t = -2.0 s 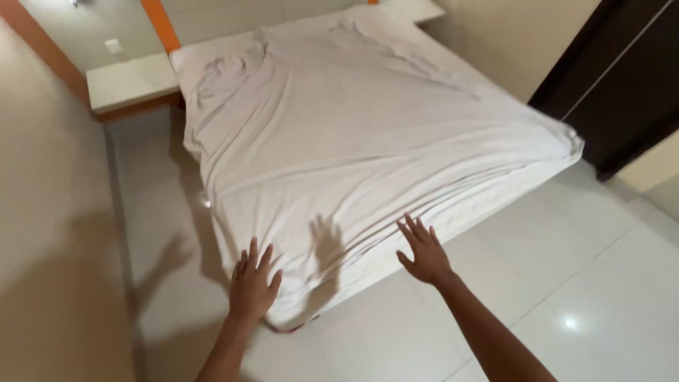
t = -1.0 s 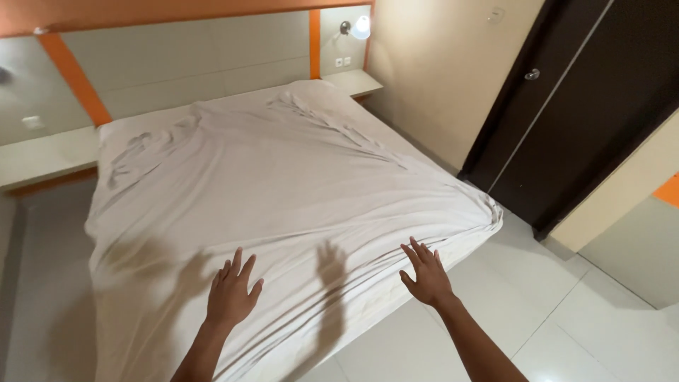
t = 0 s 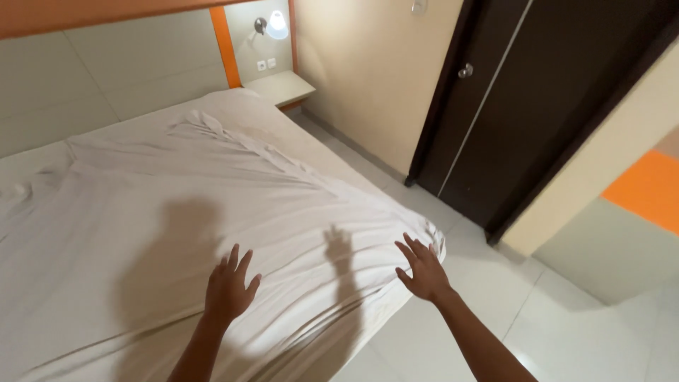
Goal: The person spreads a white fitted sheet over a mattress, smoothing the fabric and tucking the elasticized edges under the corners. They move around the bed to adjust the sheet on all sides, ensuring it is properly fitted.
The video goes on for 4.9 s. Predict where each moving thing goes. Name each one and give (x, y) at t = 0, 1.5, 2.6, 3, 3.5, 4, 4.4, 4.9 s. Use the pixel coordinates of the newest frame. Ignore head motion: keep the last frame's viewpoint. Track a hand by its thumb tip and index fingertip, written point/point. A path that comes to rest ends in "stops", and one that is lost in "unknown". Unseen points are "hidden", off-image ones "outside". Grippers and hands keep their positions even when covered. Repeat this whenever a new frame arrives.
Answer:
left hand: (258, 277)/(250, 251) (322, 177)/(303, 169) (334, 149)/(315, 148) (320, 146)/(302, 146) (285, 136)/(267, 137) (263, 131)/(246, 134) (247, 128)/(231, 132) (228, 134)/(213, 140)
right hand: (397, 270)/(397, 242) (389, 120)/(378, 107) (363, 101)/(350, 92) (349, 98)/(336, 89) (310, 96)/(297, 87) (273, 93)/(260, 87) (248, 92)/(233, 88) (232, 98)/(218, 94)

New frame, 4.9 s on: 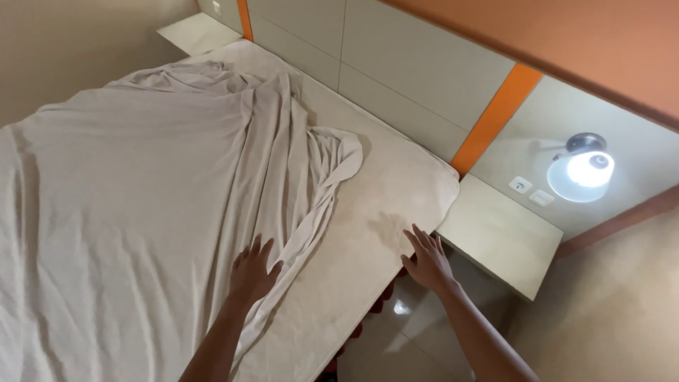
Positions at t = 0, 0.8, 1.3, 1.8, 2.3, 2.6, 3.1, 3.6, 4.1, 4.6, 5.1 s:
white fitted sheet: (143, 202) (143, 202) (143, 202) (143, 202) (162, 224) (166, 228) (198, 216) (210, 211) (174, 215) (181, 207) (180, 204)
left hand: (280, 263)/(270, 238) (290, 233)/(281, 214) (301, 237)/(291, 220) (297, 229)/(275, 205) (293, 234)/(269, 215) (284, 234)/(275, 223) (336, 253)/(335, 235) (341, 264)/(329, 240) (288, 271)/(281, 244) (300, 263)/(298, 244) (300, 271)/(297, 246)
right hand: (403, 256)/(406, 229) (385, 226)/(386, 203) (365, 222)/(362, 201) (323, 210)/(316, 183) (304, 204)/(293, 183) (306, 204)/(293, 196) (366, 227)/(352, 214) (360, 246)/(350, 218) (310, 252)/(303, 222) (327, 244)/(311, 227) (320, 254)/(313, 226)

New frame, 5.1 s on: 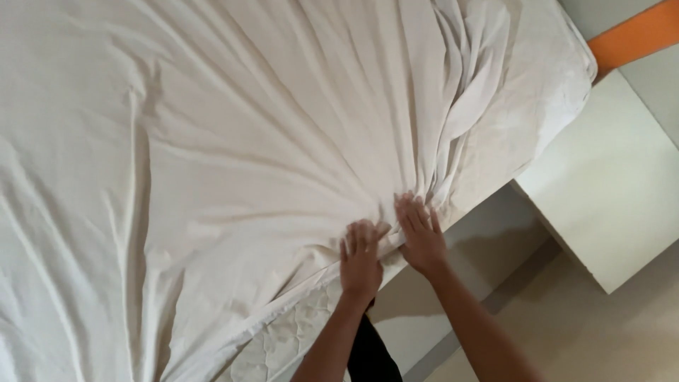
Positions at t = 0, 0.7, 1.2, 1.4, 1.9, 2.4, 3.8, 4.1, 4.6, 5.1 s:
white fitted sheet: (212, 143) (207, 153) (215, 147) (214, 146) (222, 131) (222, 153) (152, 184) (162, 188) (159, 194) (137, 213)
left hand: (372, 260)/(370, 225) (306, 264)/(306, 236) (344, 261)/(343, 241) (328, 269)/(323, 242) (298, 264)/(298, 226) (316, 254)/(321, 222) (258, 292)/(244, 258) (267, 273)/(262, 246) (274, 299)/(277, 273) (222, 343)/(204, 295)
right hand: (403, 241)/(399, 202) (355, 243)/(337, 219) (387, 247)/(380, 222) (377, 255)/(380, 226) (325, 259)/(330, 218) (353, 242)/(340, 214) (272, 285)/(267, 245) (291, 267)/(283, 233) (310, 289)/(294, 261) (244, 326)/(244, 283)

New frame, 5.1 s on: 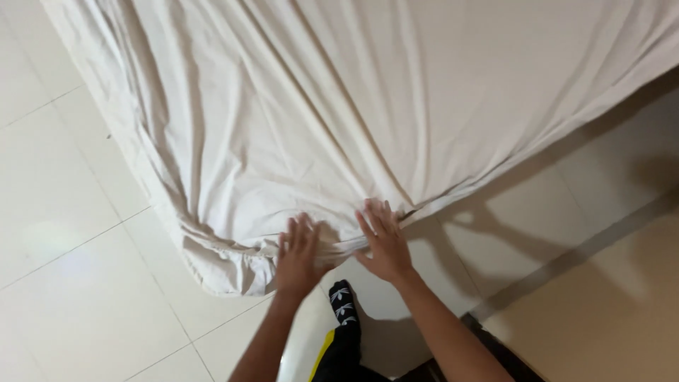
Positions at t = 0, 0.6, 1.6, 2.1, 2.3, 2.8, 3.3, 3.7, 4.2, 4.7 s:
white fitted sheet: (329, 95) (283, 106) (280, 108) (294, 104) (295, 106) (288, 108) (245, 85) (227, 113) (213, 176) (190, 194)
left hand: (335, 267)/(317, 220) (268, 274)/(246, 225) (301, 238)/(282, 193) (306, 198)/(298, 172) (304, 207)/(298, 180) (289, 225)/(291, 208) (282, 254)/(277, 239) (267, 294)/(264, 283) (250, 349)/(247, 346) (246, 364)/(246, 362)
right hand: (354, 252)/(358, 209) (277, 273)/(281, 218) (303, 216)/(314, 183) (318, 191)/(326, 161) (318, 197)/(329, 168) (320, 212)/(320, 191) (329, 269)/(318, 253) (325, 296)/(314, 276) (328, 338)/(314, 328) (327, 366)/(319, 360)

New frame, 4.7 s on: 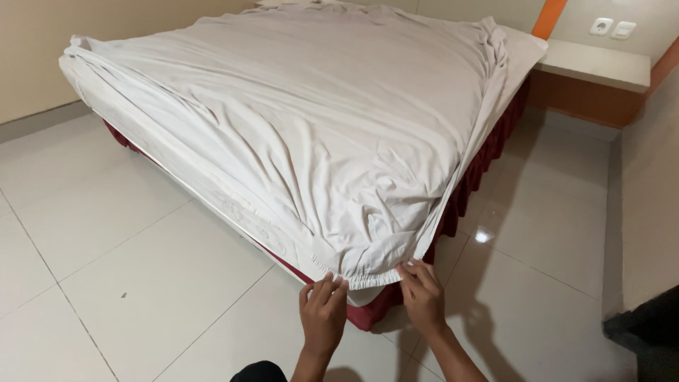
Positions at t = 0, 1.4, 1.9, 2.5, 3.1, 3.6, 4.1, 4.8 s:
white fitted sheet: (324, 106) (329, 121) (333, 119) (333, 119) (322, 119) (315, 120) (311, 118) (311, 114)
left hand: (342, 290)/(345, 280) (330, 312)/(332, 304) (320, 304)/(315, 295) (293, 241)/(294, 222) (261, 259)/(265, 253) (280, 260)/(253, 226) (287, 242)/(274, 218) (283, 241)/(283, 236)
right hand: (404, 276)/(398, 264) (390, 307)/(386, 302) (400, 300)/(405, 278) (354, 271)/(360, 242) (354, 267)/(360, 240) stops

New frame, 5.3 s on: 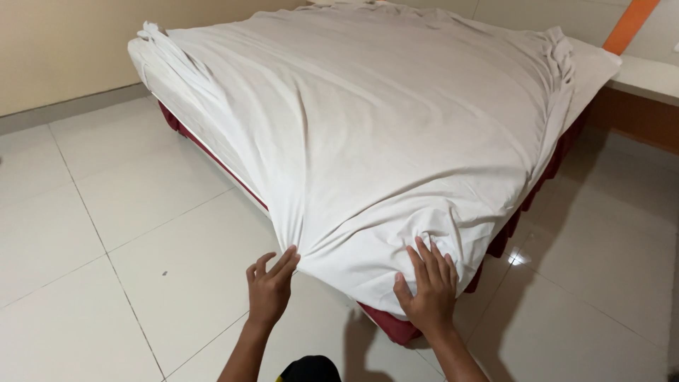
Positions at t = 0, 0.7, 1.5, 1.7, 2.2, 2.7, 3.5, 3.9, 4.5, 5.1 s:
white fitted sheet: (371, 117) (373, 115) (376, 120) (377, 121) (373, 119) (362, 115) (365, 125) (362, 127) (370, 129) (357, 132)
left hand: (290, 268)/(296, 257) (333, 242)/(324, 231) (316, 265)/(318, 255) (297, 280)/(300, 268) (325, 271)/(322, 261) (410, 292)/(413, 266) (444, 265)/(441, 238) (451, 265)/(447, 235) (450, 264)/(458, 248) (443, 315)/(451, 291)
right hand: (399, 274)/(409, 247) (400, 273)/(409, 246) (402, 272)/(412, 247) (402, 272)/(412, 246) (400, 270)/(410, 244) (418, 278)/(420, 243) (452, 289)/(464, 268) (487, 312)/(480, 299) (492, 298)/(487, 283) (483, 291)/(476, 279)

